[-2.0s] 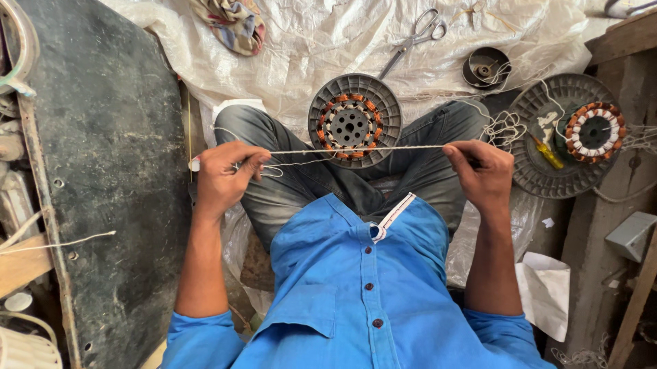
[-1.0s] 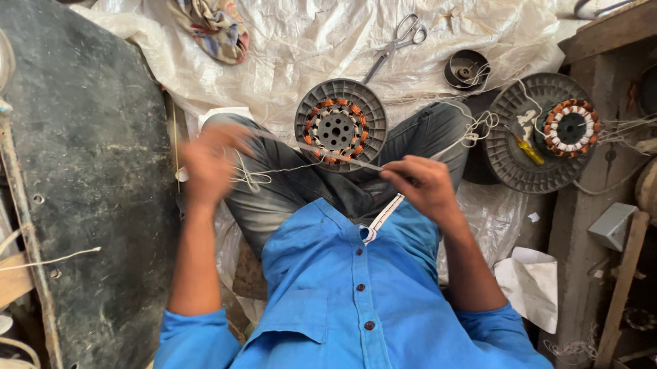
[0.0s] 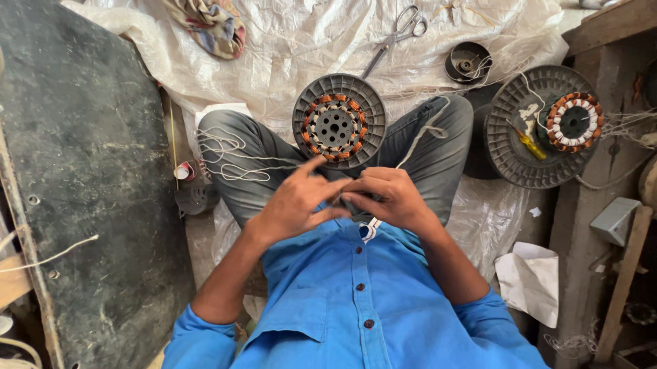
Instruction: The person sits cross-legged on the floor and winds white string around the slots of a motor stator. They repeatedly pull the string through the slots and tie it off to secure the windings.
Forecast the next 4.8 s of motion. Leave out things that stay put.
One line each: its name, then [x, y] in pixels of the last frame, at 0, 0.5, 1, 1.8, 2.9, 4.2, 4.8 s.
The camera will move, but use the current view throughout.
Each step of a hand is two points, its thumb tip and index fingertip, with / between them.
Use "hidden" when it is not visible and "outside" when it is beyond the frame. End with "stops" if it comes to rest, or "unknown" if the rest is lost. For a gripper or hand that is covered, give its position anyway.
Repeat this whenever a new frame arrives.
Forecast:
white string: [337, 195] [303, 149] [317, 152] [248, 169] [243, 168] [242, 167] [236, 163]
left hand: [342, 218]/[345, 185] [273, 150]/[253, 134] [235, 150]/[241, 145] [341, 186]/[340, 185] [324, 162]/[321, 163] [317, 157]/[311, 160] [331, 162]/[324, 141]
right hand: [351, 199]/[351, 189] [372, 183]/[372, 175] [407, 170]/[406, 161] [383, 152]/[383, 151] [343, 168]/[346, 160] [342, 143]/[343, 140] [340, 137]/[344, 133]

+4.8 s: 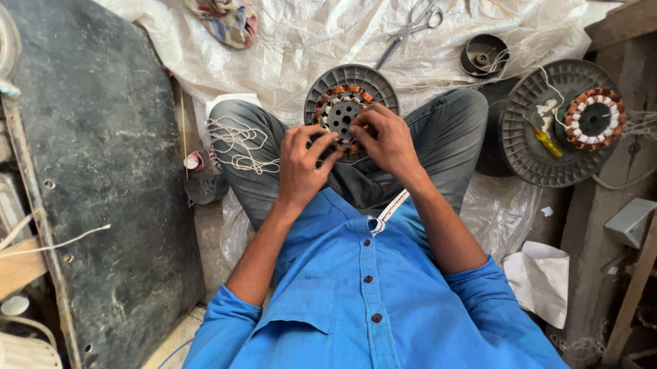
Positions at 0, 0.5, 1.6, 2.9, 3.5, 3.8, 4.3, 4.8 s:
white string: [244, 152] [243, 149] [246, 147] [278, 167] [343, 155] [354, 139] [348, 148] [353, 136]
left hand: [340, 155]/[335, 133] [339, 154]/[330, 131] [336, 150]/[331, 135] [353, 228]/[357, 221] [347, 175]/[353, 170] [332, 169]/[333, 164] [343, 173]/[344, 167] [345, 174]/[345, 167]
right hand: [351, 130]/[355, 125] [354, 125]/[361, 124] [350, 129]/[355, 126] [362, 195]/[348, 187] [393, 148]/[407, 120] [505, 110]/[498, 120] [399, 162]/[396, 159] [392, 148]/[403, 129]

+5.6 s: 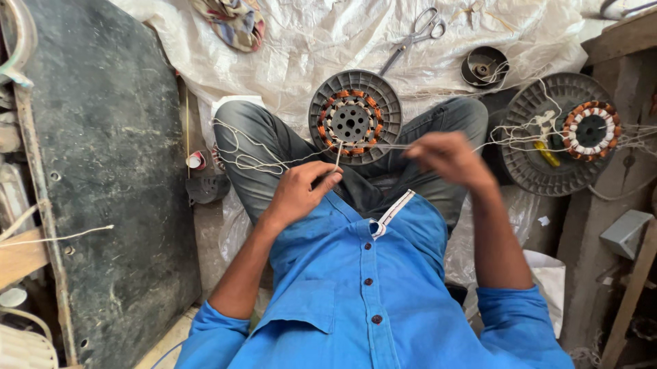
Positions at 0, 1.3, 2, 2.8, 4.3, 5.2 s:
white string: [359, 147] [356, 142] [363, 160] [369, 138] [373, 138] [431, 114]
left hand: [340, 178]/[338, 170] [334, 163]/[331, 157] [338, 161]/[333, 155] [329, 168]/[326, 162] [336, 178]/[336, 169] [331, 172]/[332, 165]
right hand: [416, 154]/[412, 154] [392, 157]/[395, 156] [465, 193]/[414, 196] [404, 147]/[409, 138] [395, 158]/[400, 143] [550, 79]/[549, 81]

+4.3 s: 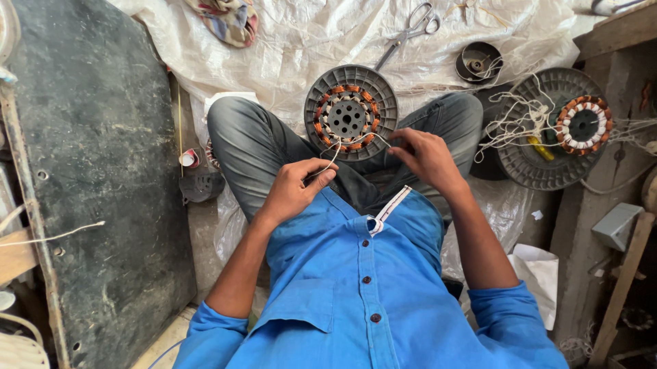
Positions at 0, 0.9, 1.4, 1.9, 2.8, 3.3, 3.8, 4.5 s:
white string: [370, 135] [427, 111] [477, 132] [471, 132] [410, 208] [466, 150] stops
left hand: [333, 174]/[333, 166] [328, 169]/[329, 162] [330, 152]/[338, 148] [329, 158]/[335, 154] [355, 178]/[355, 169] [346, 194]/[343, 187] [345, 146]/[346, 137] [339, 148]/[340, 136]
right hand: [392, 155]/[397, 140] [545, 77]/[543, 79] [346, 149]/[349, 135] [372, 136]/[382, 122] [472, 230]/[461, 224] [338, 163]/[339, 160] [348, 174]/[347, 172] [343, 182]/[341, 181]

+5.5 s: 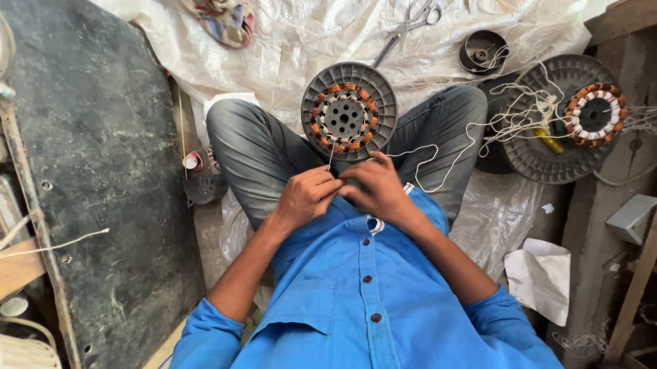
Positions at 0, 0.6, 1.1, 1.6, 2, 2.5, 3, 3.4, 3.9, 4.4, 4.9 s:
white string: [452, 169] [375, 162] [355, 139] [332, 167] [333, 176] [323, 145] [298, 131] [342, 180] [341, 183] [305, 122] [316, 157]
left hand: [341, 188]/[341, 181] [335, 181]/[331, 166] [176, 138]/[180, 139] [272, 184]/[288, 170] [318, 189]/[312, 152] [256, 129]/[232, 105] [171, 108]/[183, 106] [331, 186]/[338, 174] [348, 209]/[351, 168] [161, 114]/[178, 110] [292, 159]/[302, 162]
right hand: [344, 189]/[346, 171] [392, 169]/[392, 161] [414, 138]/[418, 133] [378, 173]/[380, 166] [355, 185]/[354, 177] [385, 161]/[388, 155] [399, 150]/[401, 143] [356, 185]/[356, 176] [355, 190]/[353, 179] [437, 132]/[441, 126] [385, 169]/[386, 161]

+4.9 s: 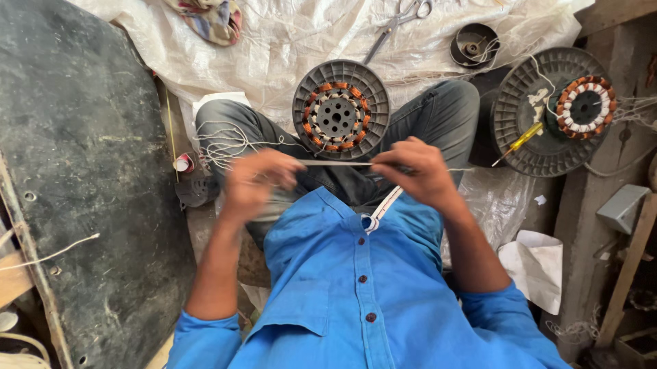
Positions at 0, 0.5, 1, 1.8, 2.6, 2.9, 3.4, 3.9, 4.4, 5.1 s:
white string: [308, 162] [237, 153] [244, 157] [235, 153] stops
left hand: [284, 164]/[293, 167] [348, 197]/[344, 177] [294, 197]/[297, 197] [335, 183]/[334, 173] [335, 162]/[331, 167] [324, 151]/[317, 155] [324, 152]/[317, 150] [321, 145]/[314, 147] [323, 146]/[323, 137] [336, 152]/[331, 147]
right hand: [377, 171]/[378, 163] [350, 190]/[349, 183] [389, 151]/[386, 142] [355, 187]/[343, 180] [353, 167]/[358, 161] [364, 145]/[364, 142] [357, 125]/[359, 123] [353, 126]/[354, 125] [340, 120]/[344, 118] [339, 128]/[347, 119]

